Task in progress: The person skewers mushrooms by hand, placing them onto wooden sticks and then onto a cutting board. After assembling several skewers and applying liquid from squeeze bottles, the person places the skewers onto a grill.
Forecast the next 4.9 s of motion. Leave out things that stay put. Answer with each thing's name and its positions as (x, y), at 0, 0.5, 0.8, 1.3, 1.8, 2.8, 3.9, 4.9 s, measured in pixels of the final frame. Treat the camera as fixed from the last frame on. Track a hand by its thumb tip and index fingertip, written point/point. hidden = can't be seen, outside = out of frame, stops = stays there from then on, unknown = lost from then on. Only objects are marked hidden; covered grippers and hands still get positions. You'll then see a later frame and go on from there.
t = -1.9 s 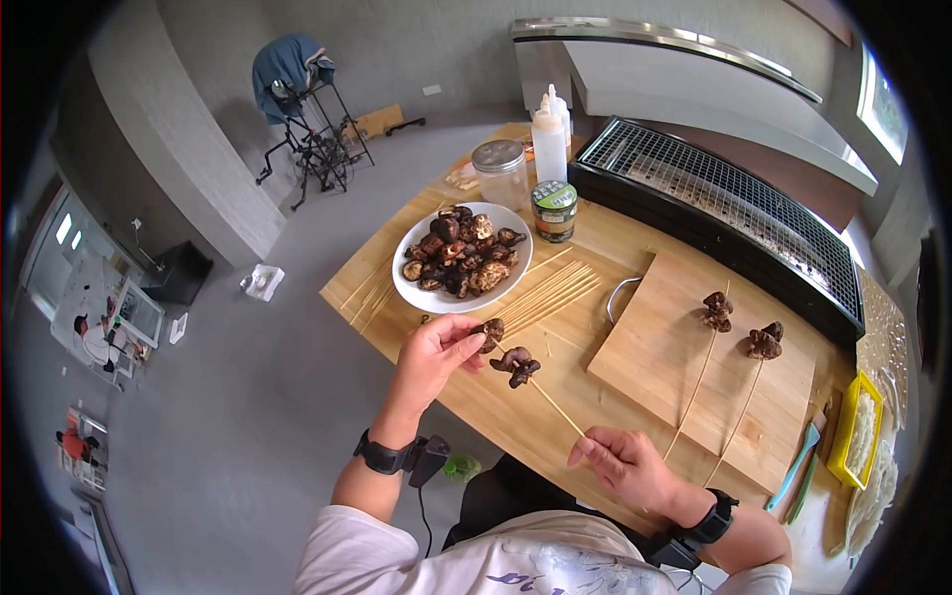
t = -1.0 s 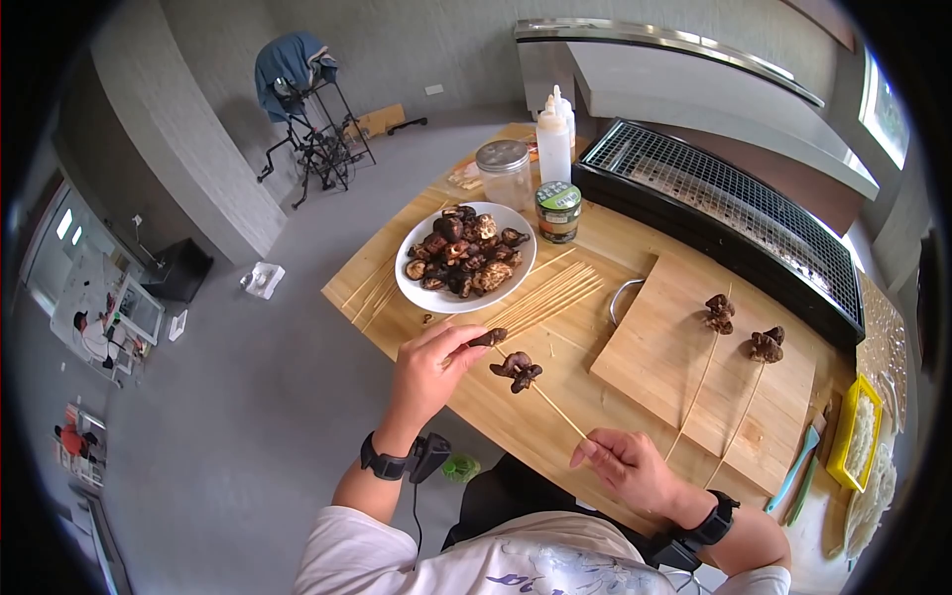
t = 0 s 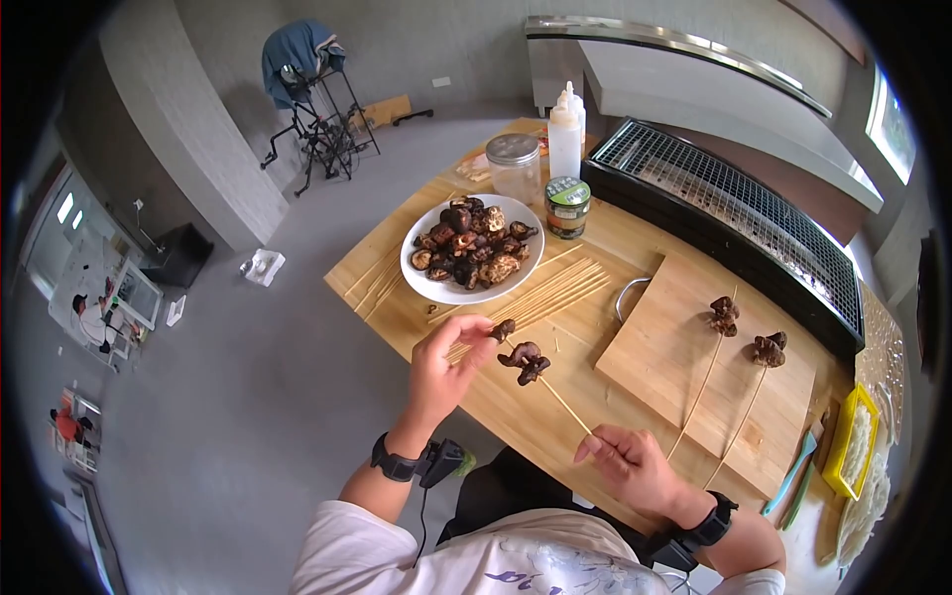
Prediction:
left hand: (493, 338)/(490, 323) (487, 333)/(497, 327) (489, 337)/(498, 330) (492, 341)/(499, 332) (491, 339)/(500, 330) (508, 351)/(506, 331) (518, 352)/(523, 327) (530, 363)/(552, 343)

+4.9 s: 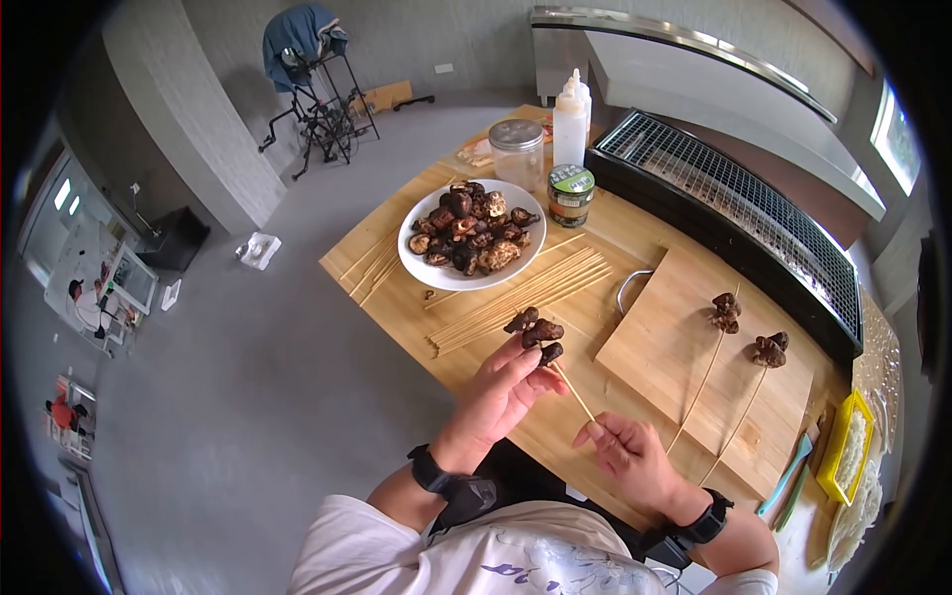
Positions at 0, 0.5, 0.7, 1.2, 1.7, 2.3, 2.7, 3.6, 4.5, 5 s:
wooden skewer with mushrooms: (562, 376) (624, 328) (655, 328) (685, 336) (698, 350) (712, 363) (739, 382) (737, 373) stops
brown mushroom: (522, 320) (596, 253) (641, 246) (699, 265) (717, 287) (723, 299) (749, 318) stops
left hand: (530, 353)/(553, 334) (578, 403)/(590, 396) (624, 453)/(629, 452) (668, 429)/(641, 448) (674, 432)/(647, 446) (690, 455)/(670, 464) (716, 470)/(696, 480) (671, 450)/(654, 451) (429, 317)/(424, 305) (426, 344)/(420, 343)
right hand: (591, 432)/(580, 448) (641, 394)/(612, 404) (658, 384)/(628, 392) (701, 404)/(681, 394) (726, 468)/(720, 488) (710, 471)/(686, 468) (719, 482)/(705, 485) (662, 472)/(653, 472) (577, 465)/(572, 464) (578, 467)/(565, 465)

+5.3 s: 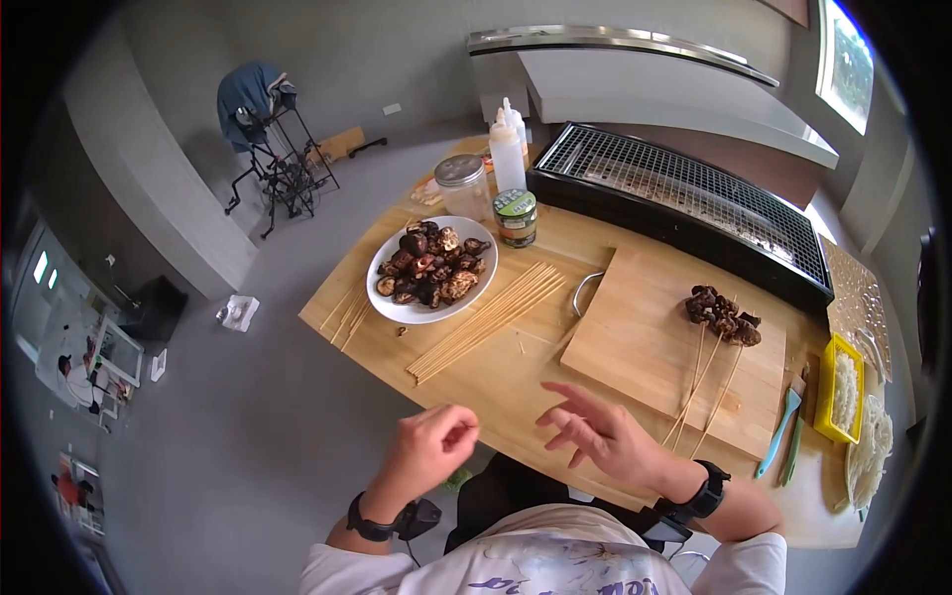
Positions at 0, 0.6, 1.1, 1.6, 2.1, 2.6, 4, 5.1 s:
wooden skewer: (492, 317) (548, 328) (525, 365) (511, 382) (515, 383) hidden (493, 418) (497, 421)
brown mushroom: hidden hidden (415, 248) (409, 299) (448, 322) (433, 330) (396, 372) (412, 386)
left hand: (471, 428)/(467, 422) (421, 283)/(416, 263) (412, 266)/(414, 254) (398, 303)/(405, 293) (430, 328)/(437, 311) (416, 333)/(414, 317) (398, 358)/(399, 350) (410, 374)/(425, 363)
right hand: (561, 415)/(547, 398) (582, 384)/(562, 416) (565, 408)/(550, 436) (555, 424)/(544, 446) (554, 427)/(547, 449) unknown

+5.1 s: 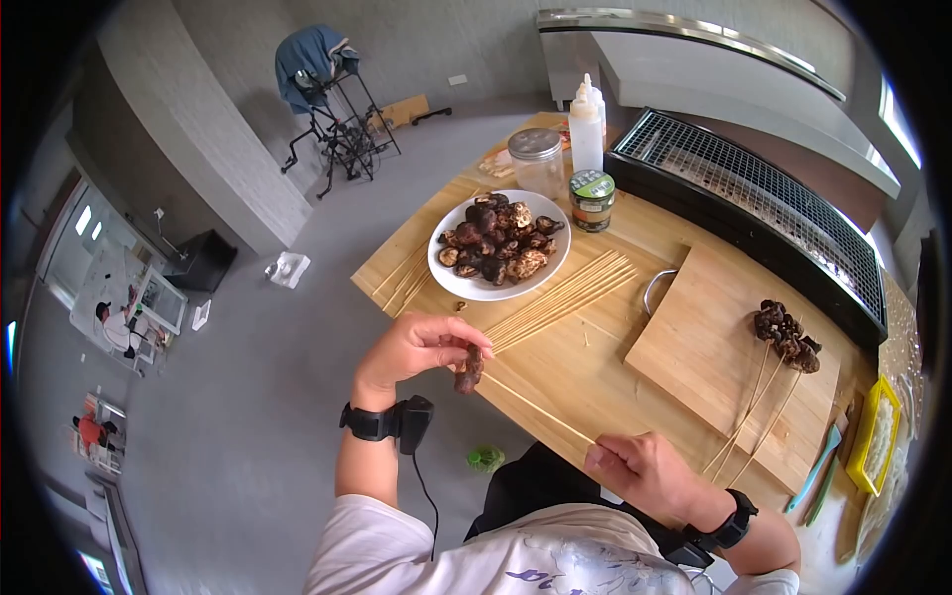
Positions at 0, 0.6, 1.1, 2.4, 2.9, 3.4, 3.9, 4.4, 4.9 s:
wooden skewer: (550, 415) (557, 402) (560, 402) (568, 390) (575, 381) (573, 382) (572, 384) (571, 385) (574, 393)
brown mushroom: (469, 369) (483, 346) (491, 342) (558, 371) (559, 365) (557, 368) stops
round brown mushroom: (467, 234) (467, 234) (467, 234) (467, 234) (469, 232) (463, 242) (504, 302) (506, 308) (510, 324)
left hand: (468, 355)/(486, 346) (476, 345)/(489, 323) (485, 348)/(492, 332) (551, 376)/(557, 361) (456, 234)/(456, 209) (459, 259)/(452, 240) (506, 316)/(494, 291) (504, 328)/(491, 299) (507, 342)/(501, 312)
right hand: (600, 455)/(596, 465) (605, 453)/(603, 455) (605, 451)/(603, 456) (606, 438)/(600, 453) (609, 433)/(602, 446) (609, 437)/(602, 447) stops

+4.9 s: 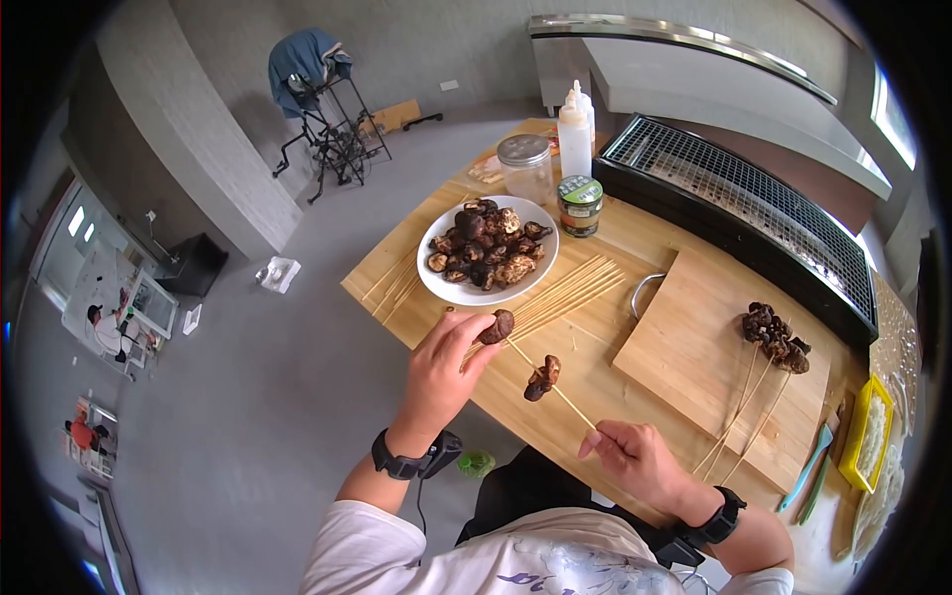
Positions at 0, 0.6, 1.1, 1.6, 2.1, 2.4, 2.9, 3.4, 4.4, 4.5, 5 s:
round brown mushroom: (497, 327) (489, 336) (494, 341) (495, 346) (490, 339) (454, 319) (483, 327) (482, 331) (484, 337) (489, 341) (495, 352)
left hand: (495, 346)/(488, 317) (495, 343)/(483, 314) (486, 335)/(501, 326) (489, 342)/(504, 329) (479, 332)/(491, 325) (431, 310)/(455, 309) (460, 318)/(490, 316) (455, 319)/(484, 318) (465, 331)/(479, 319) (476, 340)/(483, 321) (486, 354)/(491, 334)

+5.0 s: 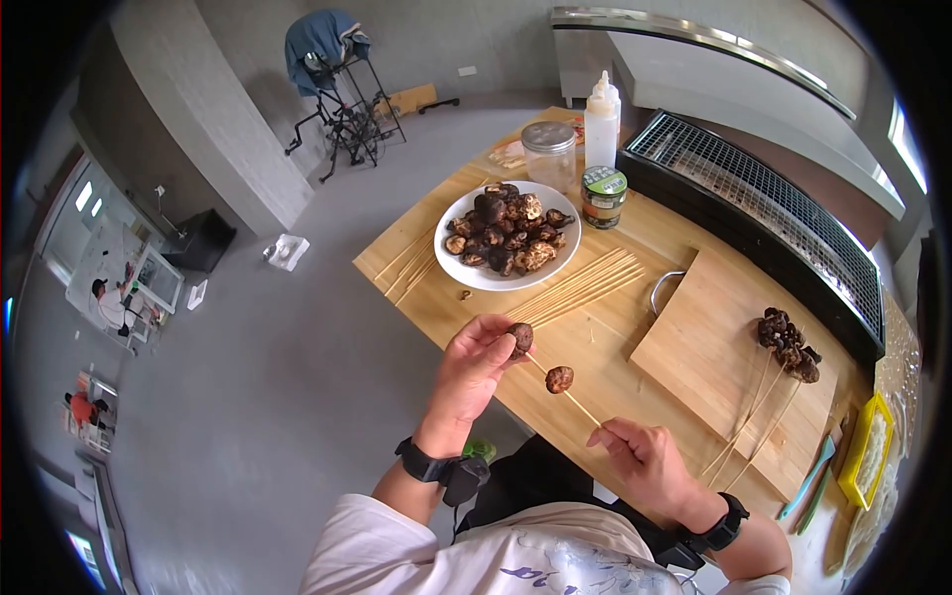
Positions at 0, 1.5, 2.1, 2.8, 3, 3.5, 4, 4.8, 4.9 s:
wooden skewer: (573, 399) (589, 375) (579, 385) stops
brown mushroom: (559, 379) (580, 361) (569, 370) stops
round brown mushroom: (519, 339) (565, 340) (552, 350) stops
dark brown mushroom: hidden (460, 226) (458, 232) (508, 285) (518, 311) (516, 309) (521, 312) stops
left hand: (506, 341)/(511, 320) (495, 304)/(498, 291) (451, 253)/(447, 239) (491, 279)/(499, 292) (506, 306)/(511, 308) (502, 311)/(501, 306) (505, 313)/(501, 310) (507, 318)/(506, 315) (510, 321)/(506, 317)
right hand: (611, 443)/(598, 444) (618, 418)/(597, 442) (610, 426)/(590, 447) stops

